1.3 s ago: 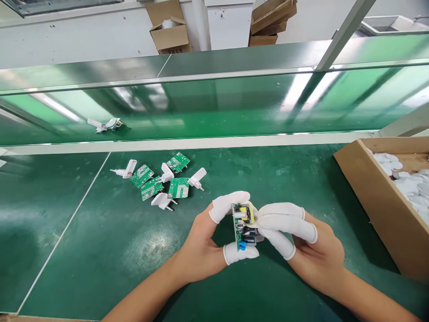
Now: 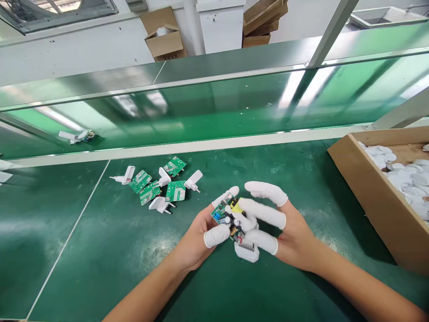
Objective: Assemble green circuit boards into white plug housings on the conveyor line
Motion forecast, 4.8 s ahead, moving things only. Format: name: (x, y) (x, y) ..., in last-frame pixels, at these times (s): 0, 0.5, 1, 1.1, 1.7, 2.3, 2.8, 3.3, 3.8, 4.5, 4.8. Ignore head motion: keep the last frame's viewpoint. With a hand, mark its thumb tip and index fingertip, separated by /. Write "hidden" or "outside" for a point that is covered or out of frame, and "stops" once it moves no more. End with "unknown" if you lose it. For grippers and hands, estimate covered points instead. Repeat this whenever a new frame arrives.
green circuit board with wired white plug: (230, 220) (234, 228) (236, 234) (237, 233) (243, 238) (237, 237) (238, 228) (240, 226) (238, 225) stops
round white pad: hidden (246, 243) (246, 248) (245, 245) (251, 252) (244, 245) (248, 238) (251, 230) (248, 232) (246, 238) (248, 232)
left hand: (229, 230)/(236, 191) (250, 241)/(251, 215) (242, 236)/(252, 220) (243, 231)/(251, 217) (245, 237)/(259, 222) (259, 262)/(253, 228) (244, 226)/(249, 213) (240, 223)/(247, 209) (239, 220)/(246, 208) (245, 233)/(249, 219) (244, 226)/(246, 218)
right hand: (250, 233)/(242, 206) (236, 251)/(228, 210) (240, 254)/(231, 217) (238, 254)/(231, 212) (241, 253)/(234, 221) (251, 240)/(228, 220) (238, 257)/(229, 204) (243, 230)/(234, 203) (246, 236)/(233, 197) (246, 246)/(229, 205) (243, 237)/(229, 202)

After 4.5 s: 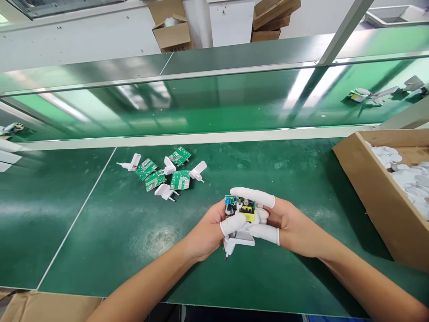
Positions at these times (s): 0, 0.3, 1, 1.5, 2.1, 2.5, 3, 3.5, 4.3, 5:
green circuit board with wired white plug: (239, 214) (239, 212) (237, 213) (241, 215) (239, 215) (237, 211) (240, 212) (245, 219) stops
left hand: (249, 218)/(252, 208) (247, 213)/(249, 207) (255, 226)/(250, 208) (246, 207)/(252, 207) (242, 204)/(247, 201) (246, 210)/(248, 203) (232, 196)/(256, 197) (242, 211)/(250, 193) (239, 203)/(250, 204) (248, 211)/(251, 203)
right hand: (250, 230)/(234, 193) (246, 223)/(234, 191) (246, 231)/(232, 192) (243, 227)/(235, 194) (246, 220)/(233, 191) (246, 219)/(234, 189) (245, 227)/(239, 185) (251, 215)/(238, 191) (243, 236)/(232, 197) (241, 250)/(230, 192)

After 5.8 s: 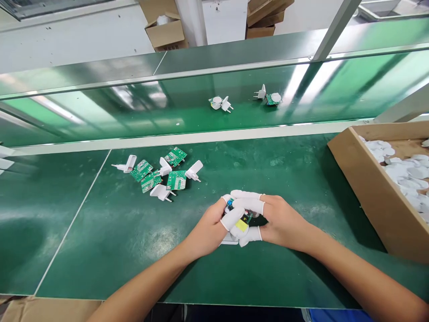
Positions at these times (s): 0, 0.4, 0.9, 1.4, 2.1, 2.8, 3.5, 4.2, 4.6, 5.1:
green circuit board with wired white plug: (240, 219) (239, 228) (238, 226) (239, 229) (238, 222) (239, 220) (237, 216) (237, 216) (231, 206) (233, 207)
round white pad: (238, 233) (233, 239) (233, 240) (235, 243) (232, 235) (236, 228) (244, 224) (245, 224) (237, 217) (244, 209)
left hand: (244, 208)/(246, 208) (242, 208)/(252, 209) (243, 208)/(250, 213) (246, 211)/(250, 220) (241, 203)/(244, 213) (236, 197)/(240, 210) (254, 230)/(249, 205) (257, 234)/(250, 204) (228, 202)/(242, 194) (229, 201)/(243, 195)
right hand: (242, 228)/(232, 211) (247, 244)/(232, 218) (245, 239)/(233, 220) (246, 236)/(235, 221) (244, 233)/(233, 212) (239, 243)/(227, 205) (240, 235)/(227, 196) (245, 230)/(227, 200) (246, 218)/(237, 200) (256, 214)/(235, 217)

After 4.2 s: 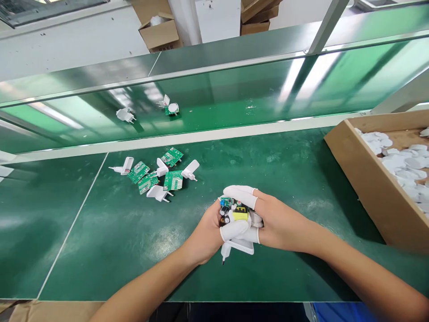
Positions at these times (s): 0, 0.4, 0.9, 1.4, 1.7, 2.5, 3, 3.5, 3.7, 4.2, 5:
green circuit board with wired white plug: (233, 214) (226, 204) (229, 204) (217, 198) (219, 195) (224, 199) (226, 198) (234, 211) (235, 210) (232, 211) (230, 205)
round white pad: (241, 222) (232, 214) (239, 207) (232, 201) (227, 198) (233, 196) (236, 195) (247, 216) (247, 214) (240, 216) (241, 216)
left hand: (252, 231)/(246, 201) (222, 200)/(237, 192) (224, 199)/(238, 192) (233, 204)/(228, 184) (228, 196)/(228, 184) (221, 190)/(232, 183) (218, 192)/(230, 174) (239, 218)/(234, 181) (244, 216)/(238, 184) (251, 225)/(243, 199) (238, 203)/(238, 195)
right hand: (242, 228)/(223, 198) (241, 216)/(230, 197) (251, 211)/(230, 214) (238, 220)/(225, 191) (241, 210)/(227, 186) (239, 211)/(222, 202) (245, 210)/(222, 204) (240, 222)/(227, 189) (239, 226)/(226, 193) (242, 221)/(231, 206) (238, 201)/(225, 183)

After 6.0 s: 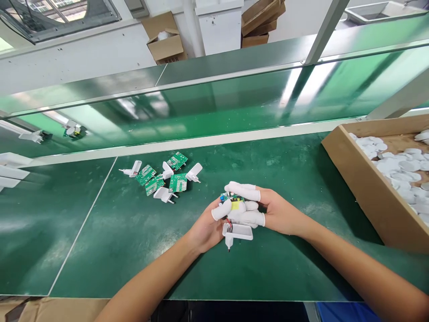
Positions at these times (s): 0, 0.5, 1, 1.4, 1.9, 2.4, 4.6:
round white pad: (238, 212) (241, 215) (245, 218) (243, 220) (247, 215) hidden hidden
left hand: (232, 202)/(238, 199) (235, 201)/(243, 199) (251, 221)/(251, 206) (255, 231)/(251, 207) (246, 221)/(248, 202) (243, 214)/(247, 198) unknown
right hand: (240, 219)/(226, 188) (237, 226)/(228, 194) (239, 225)/(235, 208) (241, 222)/(238, 211) (241, 221)/(229, 194) (239, 226)/(228, 189) (419, 140)/outside

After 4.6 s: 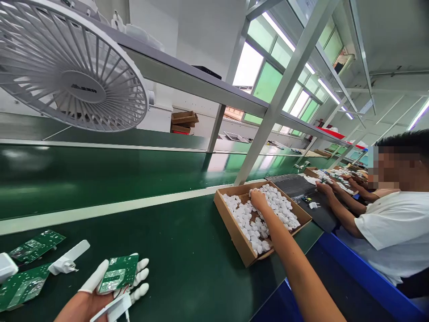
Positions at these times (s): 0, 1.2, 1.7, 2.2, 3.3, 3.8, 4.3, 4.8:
green circuit board with wired white plug: hidden (122, 295) (124, 300) (131, 303) (135, 303) (142, 300) (138, 279) (133, 282)
round white pad: hidden (131, 284) (130, 290) (135, 311) hidden hidden (135, 282) (129, 285)
right hand: (250, 197)/(252, 193) (139, 288)/(129, 286) (143, 286)/(132, 288) (144, 319)/(126, 288) (135, 320)/(117, 311) (139, 318)/(130, 301) (134, 294)/(134, 268) (119, 301)/(125, 274)

